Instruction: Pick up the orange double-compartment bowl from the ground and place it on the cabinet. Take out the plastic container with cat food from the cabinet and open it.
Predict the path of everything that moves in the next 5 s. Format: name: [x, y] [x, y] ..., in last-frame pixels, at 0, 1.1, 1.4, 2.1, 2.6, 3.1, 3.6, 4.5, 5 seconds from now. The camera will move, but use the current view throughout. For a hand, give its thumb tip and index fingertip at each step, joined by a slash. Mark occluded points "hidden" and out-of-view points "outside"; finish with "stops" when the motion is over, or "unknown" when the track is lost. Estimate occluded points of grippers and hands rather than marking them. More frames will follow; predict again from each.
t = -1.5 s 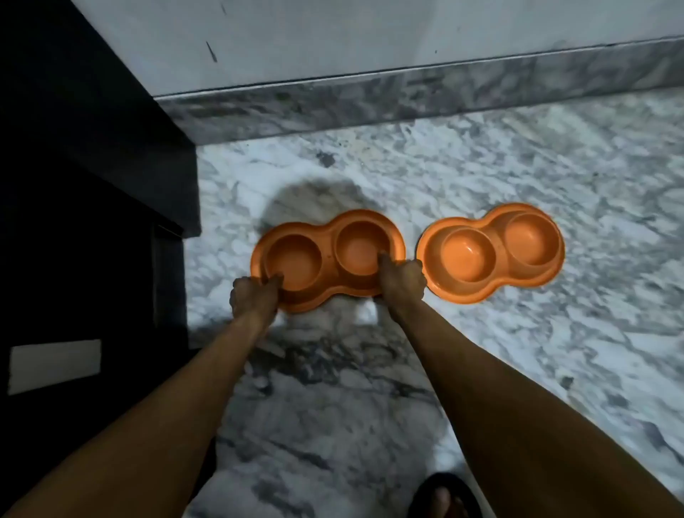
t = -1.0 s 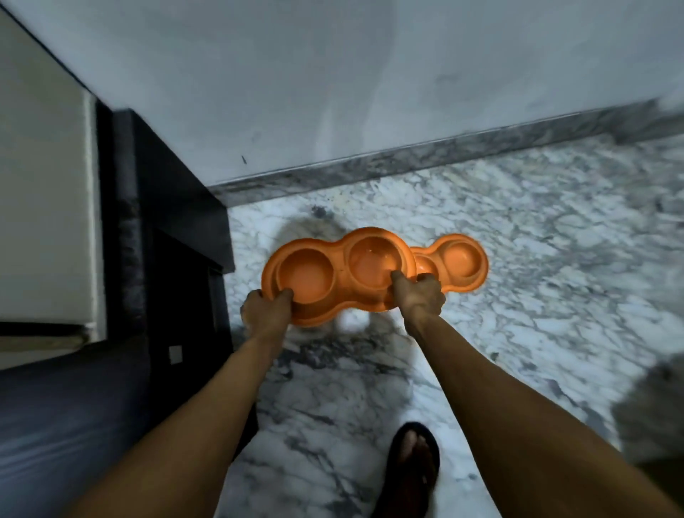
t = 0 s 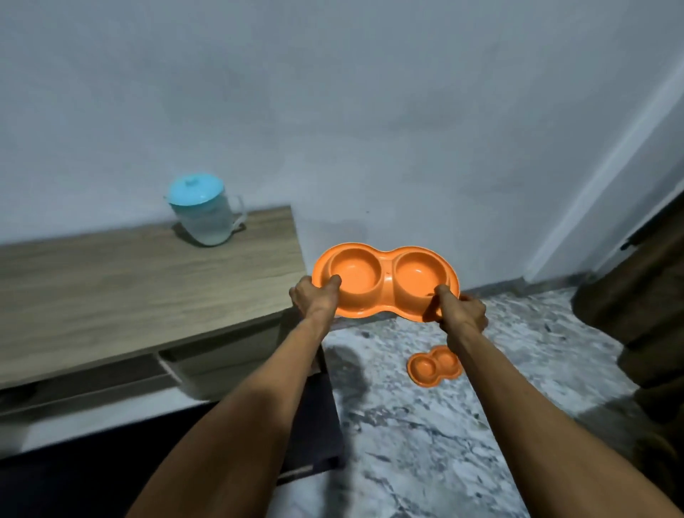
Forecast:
orange double pet bowl: [386, 281] [78, 293] [72, 296] stops
left hand: [337, 275]/[326, 284] outside outside/[5, 324] outside outside outside outside outside outside
right hand: [437, 284]/[449, 300] [107, 277]/[139, 287] [93, 278]/[116, 292] [93, 285]/[118, 301] [42, 385]/[40, 393] [16, 401]/[17, 402] [29, 377]/[45, 374] outside outside

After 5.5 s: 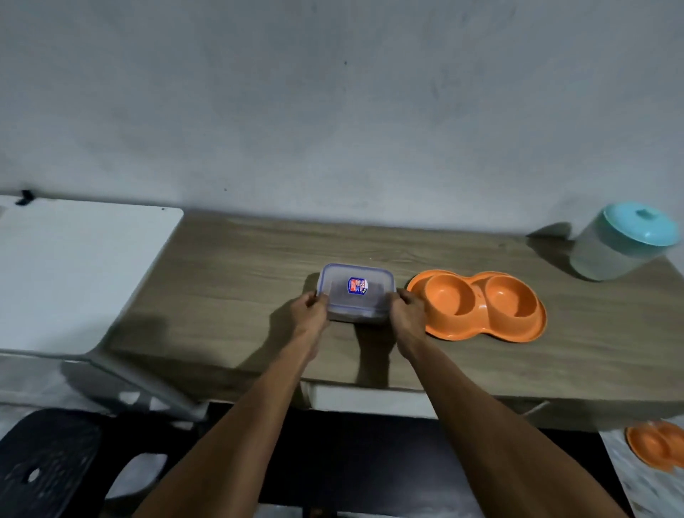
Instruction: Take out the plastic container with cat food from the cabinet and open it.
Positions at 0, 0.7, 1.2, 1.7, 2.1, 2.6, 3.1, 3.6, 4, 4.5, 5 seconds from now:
clear plastic cat food container: [356, 298] [349, 285] [348, 284] [347, 283] [347, 286] [348, 285] [349, 286] [351, 286] [352, 276] stops
clear clip lid with sticker: [356, 287] [348, 282] [348, 281] [349, 279] [349, 281] [350, 279] [353, 276] [351, 257] [370, 229] [370, 245] [365, 248]
left hand: [325, 297]/[328, 294] [307, 247]/[305, 266] [312, 247]/[313, 266] [320, 266]/[301, 285] [349, 289]/[332, 289] [346, 291]/[317, 298] [321, 279]/[328, 287] [306, 272]/[320, 284] [323, 281]/[327, 283] [324, 282]/[326, 284] [322, 282]/[325, 288]
right hand: [389, 298]/[380, 293] [391, 263]/[380, 280] [394, 264]/[380, 281] [367, 241]/[371, 247] [335, 247]/[345, 259] [335, 243]/[345, 257] [375, 261]/[383, 279] [378, 244]/[380, 241] [397, 225]/[397, 222] [400, 241]/[397, 239] [380, 253]/[391, 263]

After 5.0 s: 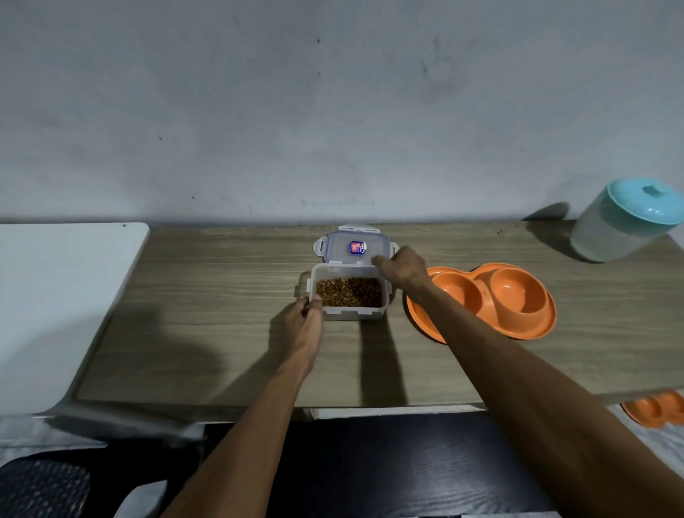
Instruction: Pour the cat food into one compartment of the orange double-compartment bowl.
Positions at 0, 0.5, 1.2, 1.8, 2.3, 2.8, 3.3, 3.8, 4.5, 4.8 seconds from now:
clear plastic cat food container: [348, 290] [356, 289] [508, 271] [519, 275] [514, 272] [517, 274] [519, 274] [520, 268] [460, 232] [446, 236]
left hand: [314, 296]/[318, 301] [301, 290]/[307, 310] [444, 330]/[419, 291] [439, 332]/[415, 294] [437, 331]/[414, 294] [437, 331]/[415, 295] [438, 331]/[414, 294] [448, 335]/[420, 290] [452, 337]/[414, 290] [452, 337]/[412, 290]
right hand: [375, 257]/[387, 266] [386, 281]/[380, 282] [523, 263]/[548, 275] [515, 273]/[549, 270] [512, 270]/[545, 267] [510, 274]/[545, 268] [513, 275]/[547, 268] [547, 256]/[561, 263] [487, 218]/[487, 224] [473, 220]/[473, 225]

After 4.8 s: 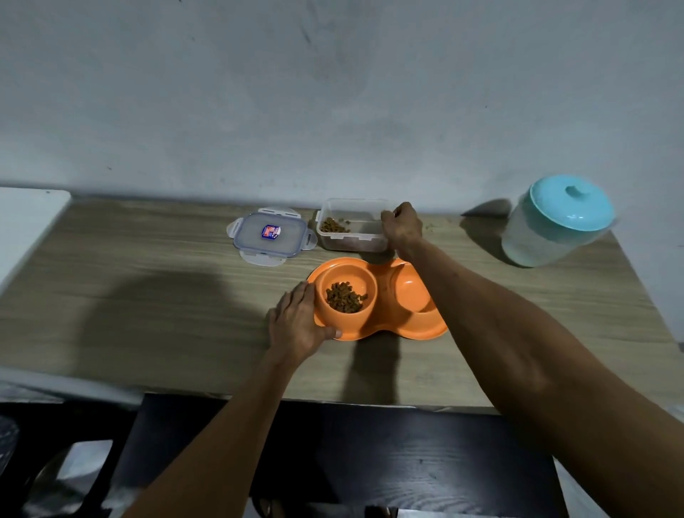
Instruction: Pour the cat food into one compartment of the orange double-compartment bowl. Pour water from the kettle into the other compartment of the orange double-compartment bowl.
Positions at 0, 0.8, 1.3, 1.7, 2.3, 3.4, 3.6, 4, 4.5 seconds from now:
water pitcher with blue lid: [556, 220] [556, 220] [556, 220] [556, 220] [544, 226] [498, 249] stops
left hand: [341, 332]/[312, 280] [364, 325]/[323, 268] [438, 318]/[389, 263] [438, 316]/[388, 264] [437, 320]/[387, 266] [424, 320]/[388, 268] stops
right hand: [387, 211]/[391, 216] [429, 222]/[424, 234] [593, 244]/[578, 253] [624, 204]/[593, 212] [594, 226]/[592, 236] [547, 213]/[573, 233] stops

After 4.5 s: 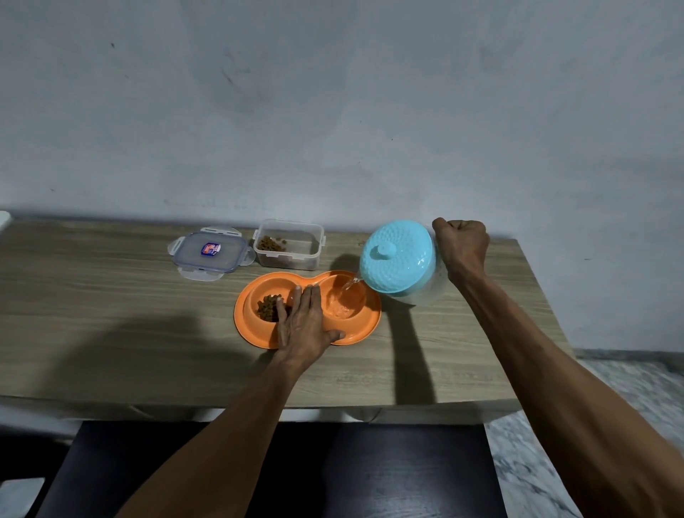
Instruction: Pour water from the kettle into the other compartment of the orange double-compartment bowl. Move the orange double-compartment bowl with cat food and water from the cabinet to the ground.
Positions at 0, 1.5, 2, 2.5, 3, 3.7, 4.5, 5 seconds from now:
orange double pet bowl: [308, 308] [308, 308] [308, 308] [308, 308] [307, 308] [322, 326] [623, 499] outside
water pitcher with blue lid: [403, 262] [415, 257] [411, 249] stops
left hand: [345, 329]/[314, 280] [343, 328]/[314, 281] [341, 328]/[312, 281] [341, 313]/[306, 277] [266, 303]/[238, 310] [277, 316]/[261, 329] [548, 458]/[504, 445] outside/[643, 486]
right hand: [439, 228]/[451, 243] [451, 242]/[460, 248] [443, 240]/[450, 246] [467, 259]/[449, 261] [355, 292]/[377, 307] [375, 326]/[393, 338] outside outside

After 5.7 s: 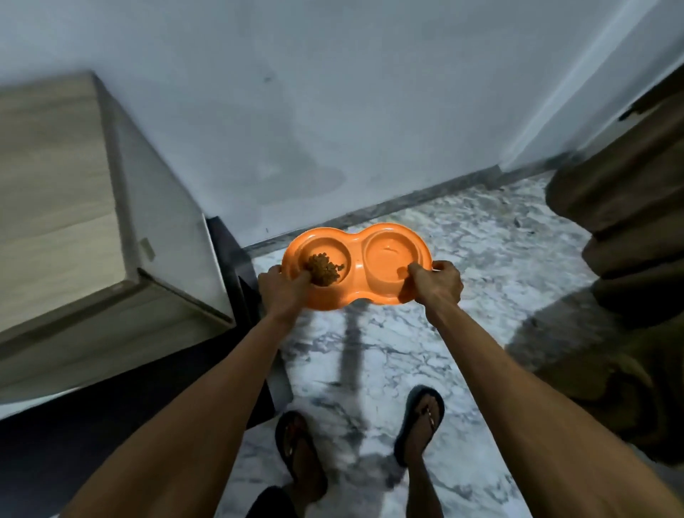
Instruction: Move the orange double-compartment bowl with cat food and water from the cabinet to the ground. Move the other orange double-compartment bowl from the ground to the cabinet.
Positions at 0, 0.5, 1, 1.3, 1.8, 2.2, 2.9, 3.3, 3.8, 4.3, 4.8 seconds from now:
orange double pet bowl: [357, 265] [332, 283] [320, 304] [321, 308] [316, 311] stops
orange double pet bowl: [387, 284] [387, 284] [387, 284] [387, 284] [387, 284] [392, 280] [396, 273] [399, 226] [331, 180] outside outside
left hand: [309, 270]/[298, 279] [305, 295]/[303, 301] [299, 311]/[298, 316] [301, 316]/[299, 320] [309, 307]/[298, 312] [373, 292]/[362, 303] [380, 280]/[364, 290] [373, 236]/[352, 250] [268, 200]/[237, 226] outside outside
right hand: [408, 263]/[428, 264] [362, 273]/[374, 272] [347, 299]/[353, 299] [345, 302]/[350, 303] [365, 292]/[370, 292] [408, 277]/[421, 279] [418, 271]/[429, 271] [437, 220]/[446, 219] [411, 165]/[426, 164] [36, 304]/[144, 263] outside

